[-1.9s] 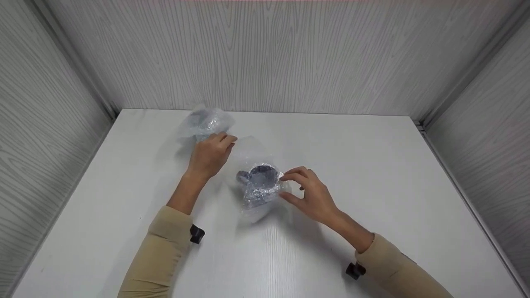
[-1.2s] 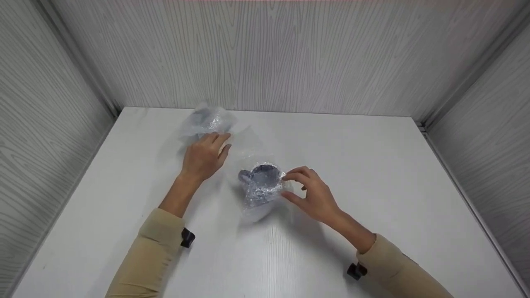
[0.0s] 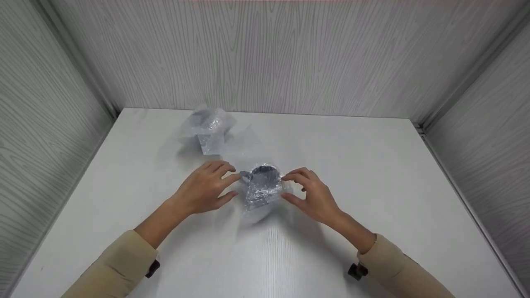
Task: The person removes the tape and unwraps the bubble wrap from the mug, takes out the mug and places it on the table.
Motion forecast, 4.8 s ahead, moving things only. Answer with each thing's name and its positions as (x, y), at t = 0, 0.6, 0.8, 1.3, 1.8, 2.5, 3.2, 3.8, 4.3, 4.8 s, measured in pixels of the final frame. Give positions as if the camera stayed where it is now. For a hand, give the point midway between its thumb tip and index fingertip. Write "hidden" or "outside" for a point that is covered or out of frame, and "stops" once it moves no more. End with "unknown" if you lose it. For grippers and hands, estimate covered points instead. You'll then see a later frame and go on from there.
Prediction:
clear bubble wrap sheet: (263, 187) (264, 187) (264, 187) (264, 188) (263, 188) (266, 190) (268, 192) (269, 195) stops
left hand: (235, 180) (244, 181) stops
right hand: (279, 184) (278, 182) (279, 181) (279, 180) (279, 178) (282, 179) (285, 185) (290, 191) (294, 197) (299, 202)

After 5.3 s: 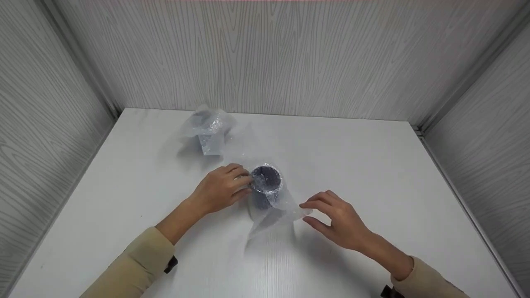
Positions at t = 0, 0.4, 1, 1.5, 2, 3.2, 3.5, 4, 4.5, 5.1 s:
clear bubble wrap sheet: (273, 200) (274, 201) (276, 202) (278, 202) (282, 202) stops
right hand: (299, 210) (300, 213) (300, 222) (304, 223) (308, 204) (301, 170) (299, 166) (301, 166) (308, 164) (315, 166)

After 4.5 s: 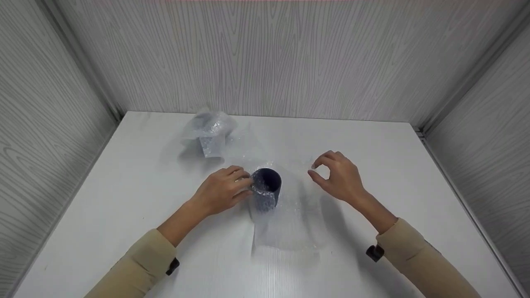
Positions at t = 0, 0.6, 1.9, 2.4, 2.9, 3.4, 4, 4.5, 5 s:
right hand: (308, 166) (316, 167) (325, 175) (329, 181) (332, 186) (332, 178) (313, 174) (290, 176) (275, 178)

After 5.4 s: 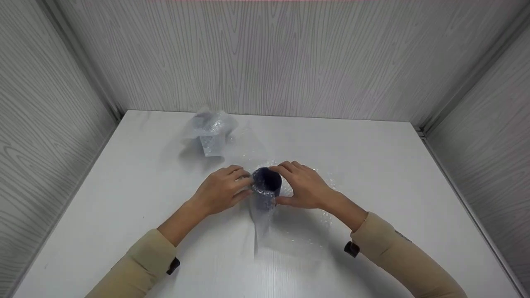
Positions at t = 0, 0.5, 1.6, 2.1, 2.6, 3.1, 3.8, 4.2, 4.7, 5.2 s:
dark blue mug: (267, 187) (267, 187) (273, 186) (281, 187) (285, 187) (288, 187) stops
clear bubble wrap sheet: (291, 209) (290, 208) (294, 209) (297, 211) stops
left hand: (249, 183) (249, 183) (257, 183) (263, 182) (268, 180) (271, 177) (275, 174) (275, 174) (273, 180) (279, 194)
right hand: (268, 180) (264, 179) (270, 180) (278, 180) (282, 181) (286, 180) (291, 180) stops

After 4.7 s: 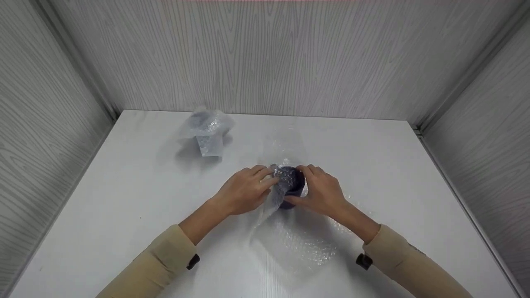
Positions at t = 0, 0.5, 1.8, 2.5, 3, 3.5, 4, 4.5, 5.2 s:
left hand: (270, 180) (276, 193) (256, 185) (243, 180) (236, 183) (230, 185) (226, 188) (229, 188) (265, 179)

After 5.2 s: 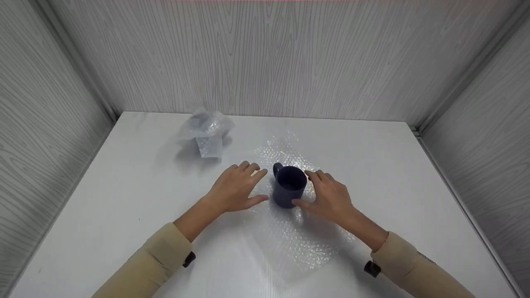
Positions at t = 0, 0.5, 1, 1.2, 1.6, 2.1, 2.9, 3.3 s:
dark blue mug: (290, 186) (290, 186) (291, 187) (291, 187) (290, 187) (290, 187) (279, 181) (257, 179)
left hand: (264, 180) (285, 179) (297, 180) (300, 181) (302, 184) (300, 187) (287, 179) (265, 174)
right hand: (296, 183) (305, 201) (308, 214) (308, 217) stops

